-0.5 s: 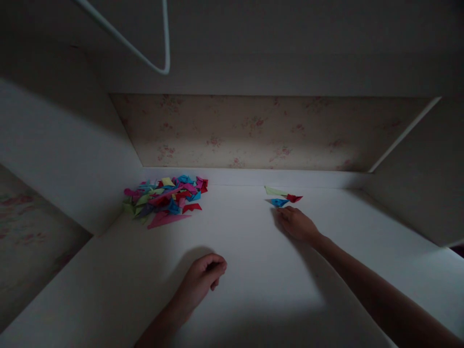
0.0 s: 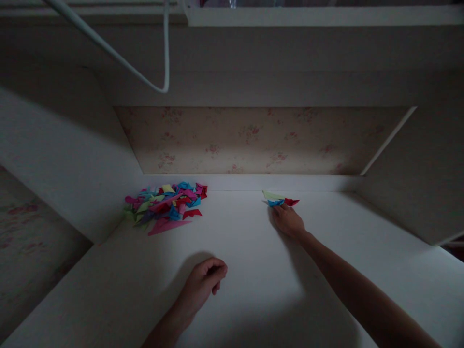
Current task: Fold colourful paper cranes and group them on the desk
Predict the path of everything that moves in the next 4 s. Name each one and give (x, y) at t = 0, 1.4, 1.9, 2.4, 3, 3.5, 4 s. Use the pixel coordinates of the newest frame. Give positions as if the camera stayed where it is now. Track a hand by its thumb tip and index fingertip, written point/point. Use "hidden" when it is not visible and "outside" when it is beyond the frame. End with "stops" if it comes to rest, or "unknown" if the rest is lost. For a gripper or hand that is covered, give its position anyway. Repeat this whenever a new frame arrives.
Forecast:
red paper crane: (191, 213) (191, 213) (191, 213) (197, 211) (234, 266) stops
left hand: (227, 267)/(226, 274) (225, 271)/(226, 274) (221, 270)/(223, 274) (220, 265)/(222, 268) (222, 267)/(224, 255) (227, 276)/(228, 276) (227, 275)/(228, 274)
right hand: (275, 212)/(274, 210) (259, 221)/(257, 222) (201, 232)/(198, 224) (200, 222)/(199, 216) (241, 285)/(238, 278) (248, 276)/(245, 271) (247, 277)/(245, 273)

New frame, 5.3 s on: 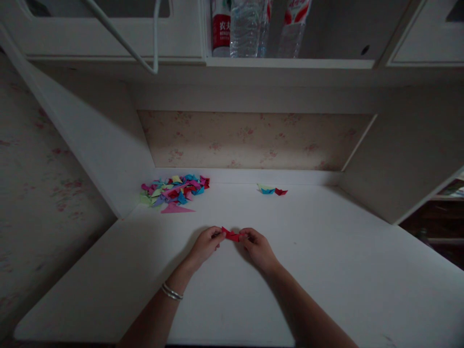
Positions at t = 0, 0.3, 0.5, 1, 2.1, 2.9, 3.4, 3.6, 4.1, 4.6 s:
red paper crane: (232, 236) (232, 236) (232, 236) (232, 236) (231, 237) (235, 214) (266, 198) stops
left hand: (227, 233)/(227, 235) (226, 232)/(227, 233) (226, 232)/(227, 233) (225, 232)/(226, 226) (224, 232)/(225, 230) (229, 214)/(228, 216) (260, 195)/(261, 197) (264, 193)/(265, 194) (263, 194)/(263, 193) (245, 214)/(246, 215)

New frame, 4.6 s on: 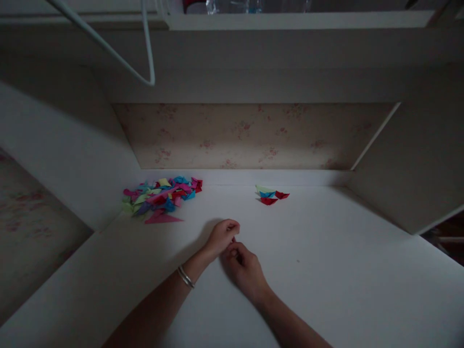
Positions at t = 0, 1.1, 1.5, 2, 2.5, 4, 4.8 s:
pink folded paper: (161, 217) (161, 217) (161, 217) (161, 217) (160, 229) (219, 244) (219, 244)
left hand: (238, 227)/(240, 227) (223, 262)/(228, 262) (222, 259)/(227, 259) (218, 252)/(219, 259) unknown
right hand: (231, 255)/(226, 255) (227, 263)/(223, 263) (227, 242)/(226, 243) (169, 226)/(175, 223) (177, 234)/(179, 233) (228, 257)/(227, 260) (228, 258)/(227, 260)

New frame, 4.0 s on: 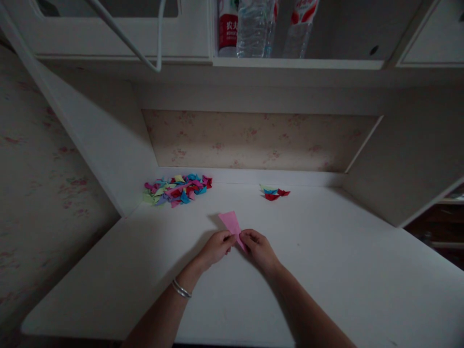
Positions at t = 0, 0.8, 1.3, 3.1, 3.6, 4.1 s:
pink folded paper: (233, 226) (233, 226) (232, 226) hidden hidden (270, 187)
left hand: (238, 236)/(234, 246) (238, 236)/(234, 245) (238, 236)/(234, 246) (232, 224)/(232, 232) stops

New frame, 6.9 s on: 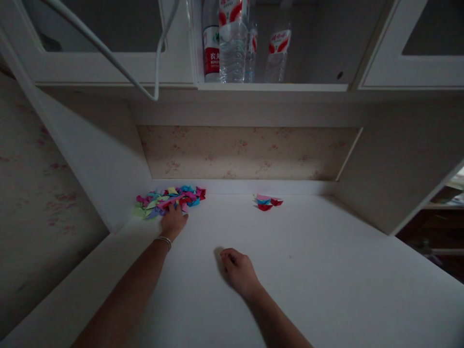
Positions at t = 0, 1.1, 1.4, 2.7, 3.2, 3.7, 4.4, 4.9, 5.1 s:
blue paper crane: (176, 206) (203, 222) (233, 243) (229, 242) stops
left hand: (186, 214)/(179, 206) (200, 228)/(201, 222) (224, 250)/(229, 244) (221, 242)/(222, 246) (222, 242)/(223, 248) stops
right hand: (224, 255)/(219, 257) (231, 244)/(229, 244) (242, 237)/(240, 234) (233, 244)/(231, 247) (235, 242)/(233, 243) (236, 242)/(234, 243) (237, 241)/(235, 246) stops

